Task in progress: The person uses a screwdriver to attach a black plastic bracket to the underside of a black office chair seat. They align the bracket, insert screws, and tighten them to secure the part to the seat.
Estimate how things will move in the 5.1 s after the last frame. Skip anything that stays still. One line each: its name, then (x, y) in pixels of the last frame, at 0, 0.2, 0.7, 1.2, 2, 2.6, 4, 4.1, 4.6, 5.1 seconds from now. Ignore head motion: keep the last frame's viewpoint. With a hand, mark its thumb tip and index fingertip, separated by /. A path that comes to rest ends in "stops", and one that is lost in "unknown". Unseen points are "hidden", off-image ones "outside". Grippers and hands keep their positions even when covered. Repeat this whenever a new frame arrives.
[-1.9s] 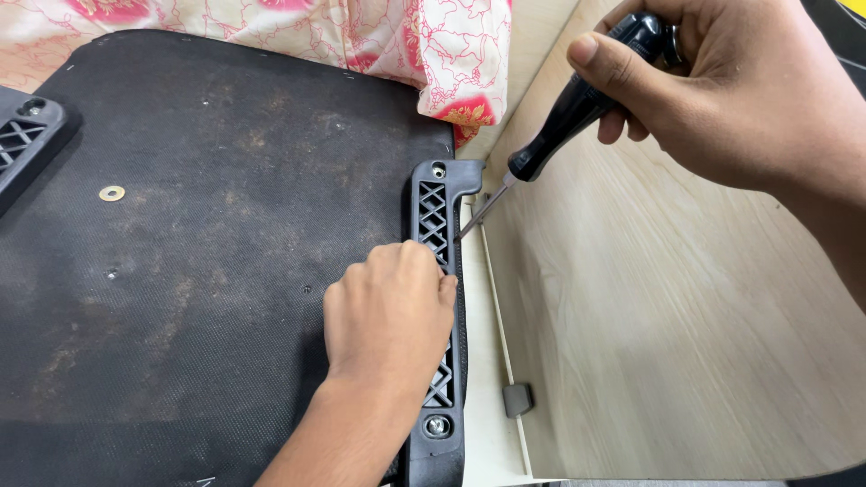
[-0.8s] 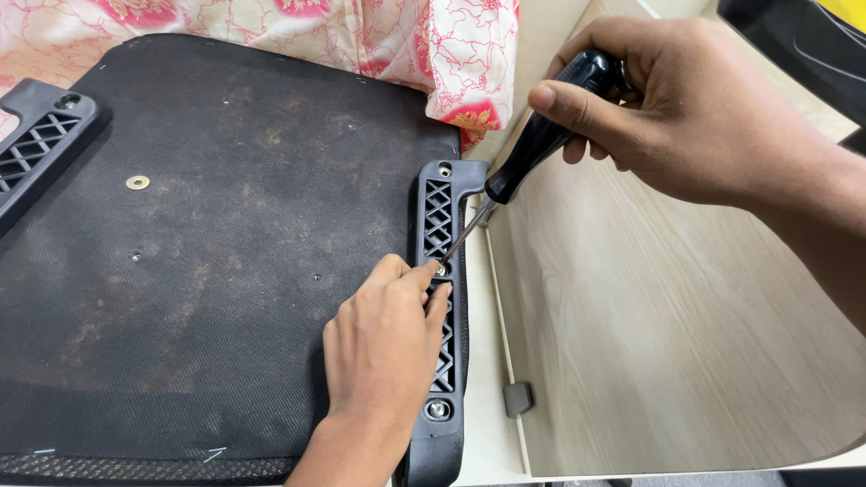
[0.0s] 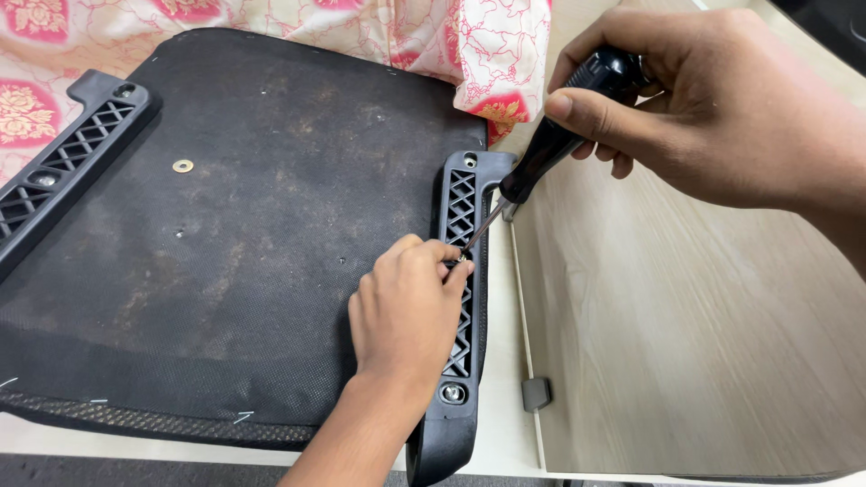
left hand: (465, 268)/(453, 256) (465, 264)/(451, 258) (471, 263)/(454, 269) (471, 256)/(451, 264) (458, 250)/(453, 241) (456, 250)/(455, 246) (488, 291)/(418, 231) (484, 289)/(419, 243) (491, 289)/(434, 271) (488, 287)/(429, 250)
right hand: (560, 107)/(572, 105) (561, 108)/(577, 108) (561, 77)/(575, 108) (542, 78)/(562, 86) (546, 71)/(580, 85) (539, 73)/(570, 79) (554, 65)/(571, 68) (557, 67)/(572, 59) (556, 102)/(555, 43) (550, 90)/(560, 54)

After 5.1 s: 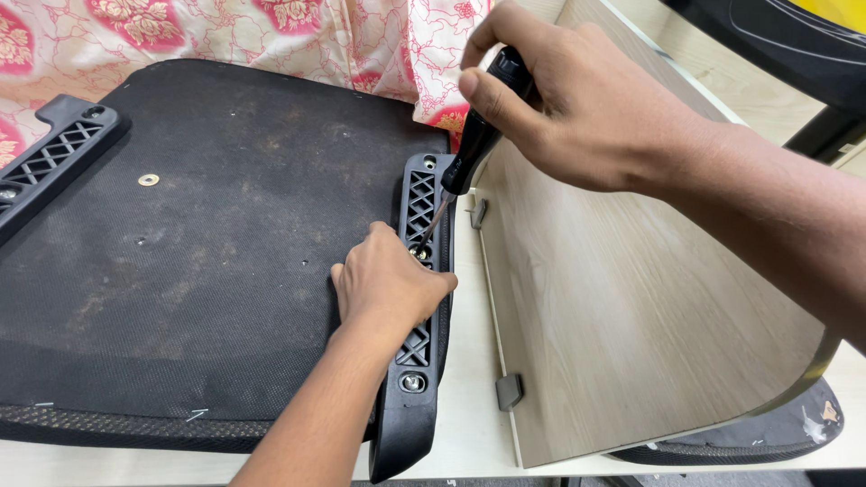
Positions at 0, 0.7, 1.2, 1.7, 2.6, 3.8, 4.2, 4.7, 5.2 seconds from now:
black-handled screwdriver: (474, 145) (470, 149) (483, 143) (479, 145) (473, 145) (475, 147) (479, 148) (528, 143) (527, 162)
left hand: (449, 284)/(394, 253) (443, 285)/(404, 273) (448, 280)/(401, 253) (448, 273)/(393, 242) (451, 280)/(396, 247) (456, 280)/(389, 234) (453, 277)/(388, 254) (432, 248)/(401, 257) (419, 215)/(410, 240)
right hand: (470, 94)/(482, 65) (470, 89)/(477, 54) (476, 88)/(497, 64) (469, 88)/(485, 74) (475, 79)/(481, 57) (460, 90)/(467, 34) (484, 95)/(480, 45) (545, 80)/(549, 76) (523, 115)/(568, 146)

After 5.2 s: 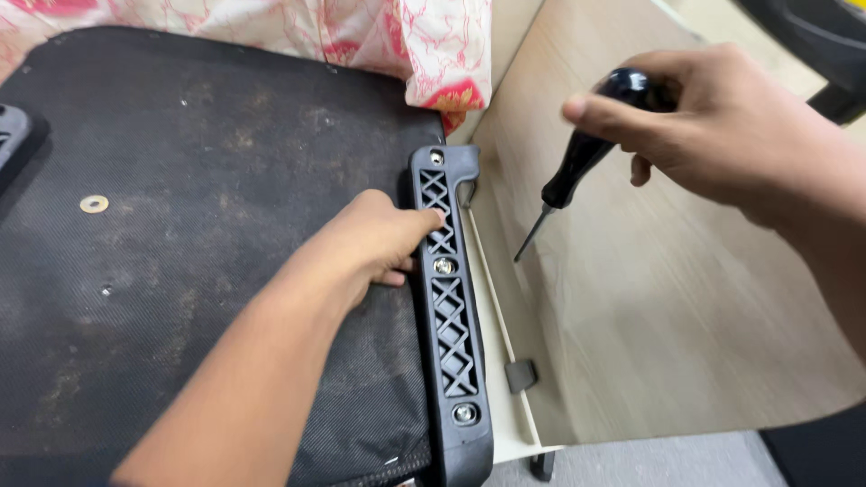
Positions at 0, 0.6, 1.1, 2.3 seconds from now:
black-handled screwdriver: (578, 161) (554, 332) (505, 335) (605, 246)
left hand: (439, 216)/(424, 242) (441, 275)/(425, 229) (452, 270)/(413, 240) (430, 240)/(427, 245)
right hand: (583, 109)/(622, 143) (506, 247)/(515, 268) (487, 249)/(495, 279) (686, 173)/(625, 227)

